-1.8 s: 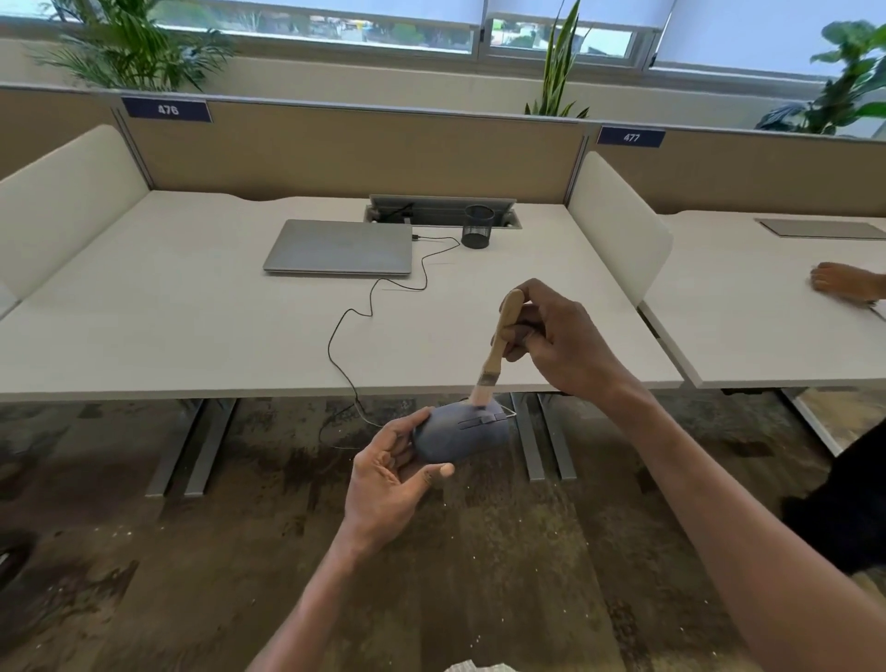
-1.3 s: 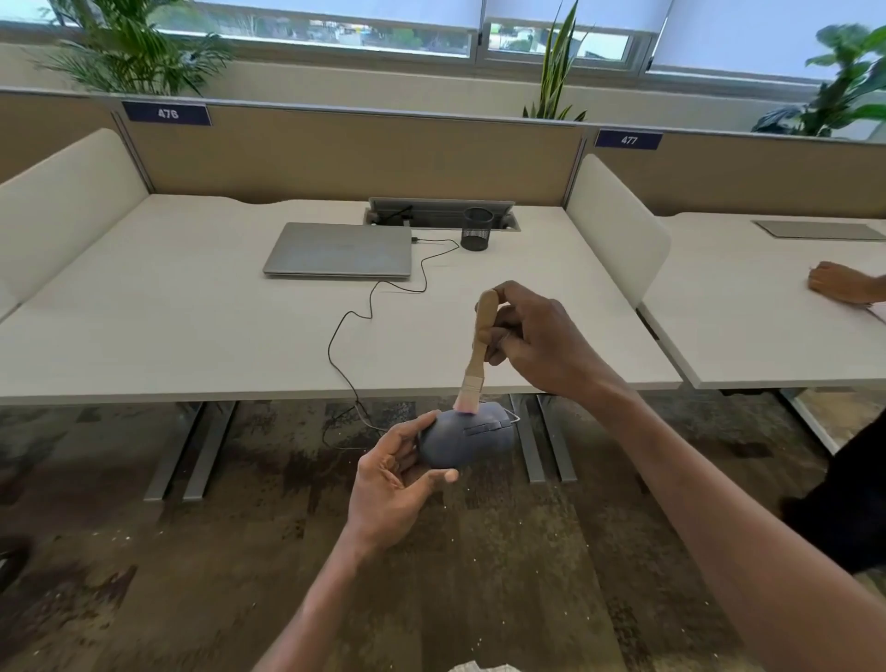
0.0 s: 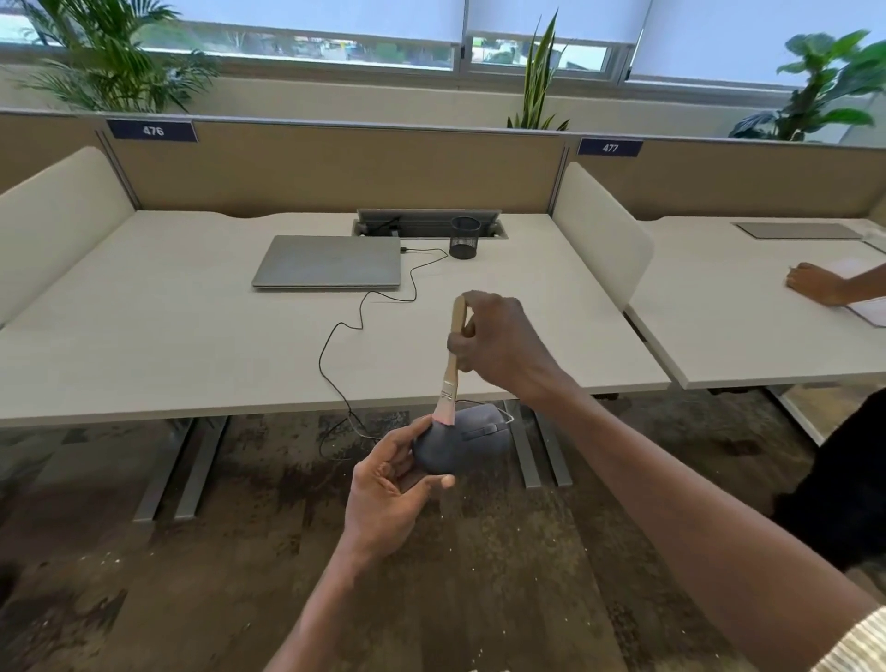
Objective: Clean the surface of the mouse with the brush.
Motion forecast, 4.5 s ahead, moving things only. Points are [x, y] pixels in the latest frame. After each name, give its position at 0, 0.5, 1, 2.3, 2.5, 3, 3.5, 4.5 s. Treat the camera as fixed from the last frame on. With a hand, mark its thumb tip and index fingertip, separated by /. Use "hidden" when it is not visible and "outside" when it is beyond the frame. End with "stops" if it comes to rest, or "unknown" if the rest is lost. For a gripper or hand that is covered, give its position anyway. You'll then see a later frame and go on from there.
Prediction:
blue-gray wired mouse: [461, 439] [462, 430] [457, 424] [453, 425] [459, 432] [447, 426] [443, 409] [446, 403]
small wooden-handled brush: [451, 360] [457, 357] [468, 347] [518, 340] [497, 343] [511, 363] [549, 343] [515, 339]
left hand: [448, 480]/[425, 423] [447, 469]/[423, 414] [445, 461]/[422, 407] [441, 471]/[417, 413] [447, 479]/[422, 416] [432, 472]/[409, 412] [426, 457]/[402, 397] [434, 447]/[404, 390]
right hand: [460, 337]/[465, 335] [464, 338]/[472, 306] [472, 329]/[482, 298] [530, 322]/[538, 293] [512, 321]/[510, 290] [522, 342]/[523, 316] [560, 331]/[563, 319] [528, 328]/[527, 304]

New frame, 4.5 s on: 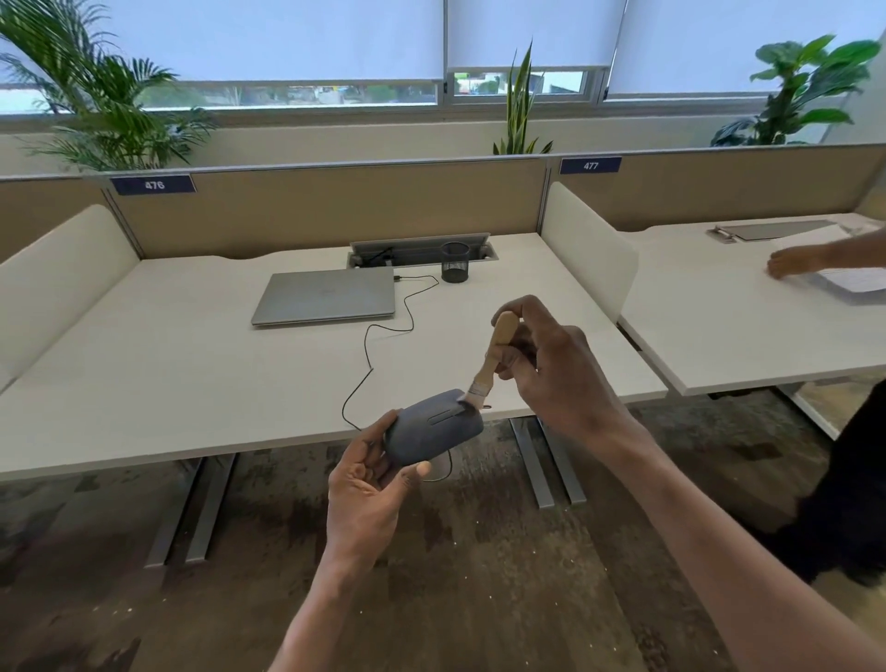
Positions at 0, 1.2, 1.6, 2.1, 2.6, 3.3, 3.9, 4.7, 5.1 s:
blue-gray wired mouse: [433, 427] [431, 420] [424, 421] [419, 428] [419, 407] [422, 405] stops
small wooden-handled brush: [491, 360] [465, 378] [439, 395] [392, 393] [451, 386] [504, 369] [484, 396] [488, 407] [516, 393]
left hand: [423, 471]/[392, 416] [430, 463]/[379, 399] [425, 459]/[367, 397] [436, 457]/[371, 391] [419, 441]/[375, 391] [421, 440]/[386, 396] [425, 429]/[389, 390] [417, 428]/[378, 392] [422, 433]/[382, 395]
right hand: [504, 349]/[500, 326] [475, 377]/[471, 356] [454, 390]/[440, 368] [407, 389]/[389, 376] [465, 382]/[460, 364] [514, 362]/[526, 347] [493, 385]/[506, 375] [494, 411]/[515, 406] [516, 401]/[538, 401]

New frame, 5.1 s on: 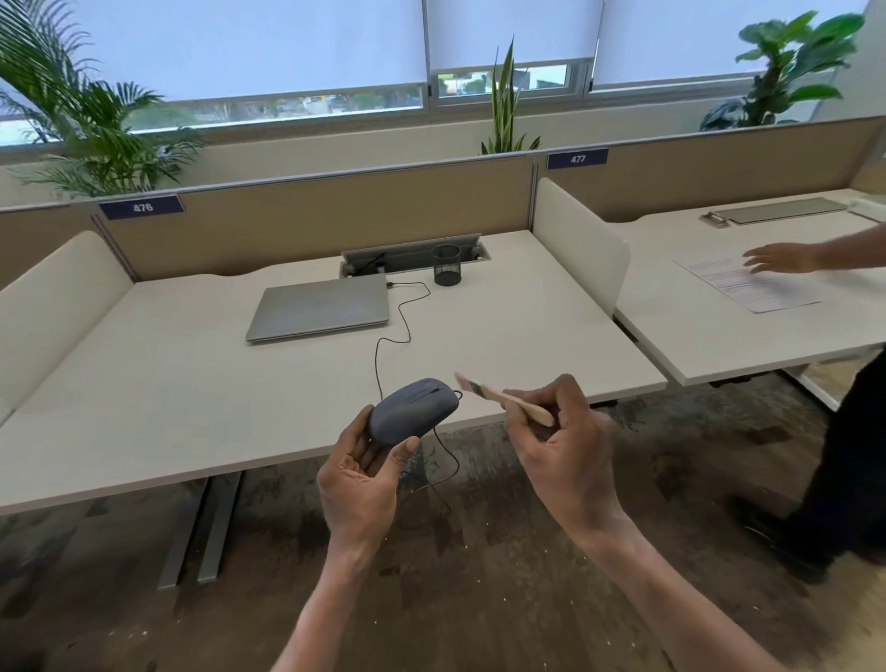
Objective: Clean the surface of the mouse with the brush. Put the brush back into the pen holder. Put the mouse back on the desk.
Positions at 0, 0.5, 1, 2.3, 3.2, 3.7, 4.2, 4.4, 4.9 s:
blue-gray wired mouse: [414, 410] [410, 416] [459, 393] [406, 257] [423, 254] [421, 265] [431, 260] [436, 269] [460, 295]
small wooden-handled brush: [504, 399] [530, 401] [595, 378] [515, 256] [453, 219] [450, 251] stops
left hand: [413, 445]/[372, 408] [409, 454]/[367, 415] [469, 428]/[420, 399] [427, 269]/[386, 273] [440, 262]/[409, 261] [439, 275]/[409, 270] [447, 267]/[418, 268] [452, 278]/[424, 279] [479, 309]/[448, 300]
right hand: [504, 407]/[526, 406] [530, 405]/[550, 399] [590, 386]/[607, 370] [522, 262]/[524, 257] [466, 218]/[458, 217] [459, 242]/[450, 243] [463, 236]/[460, 239] [461, 261]/[458, 262] [470, 301]/[468, 288]

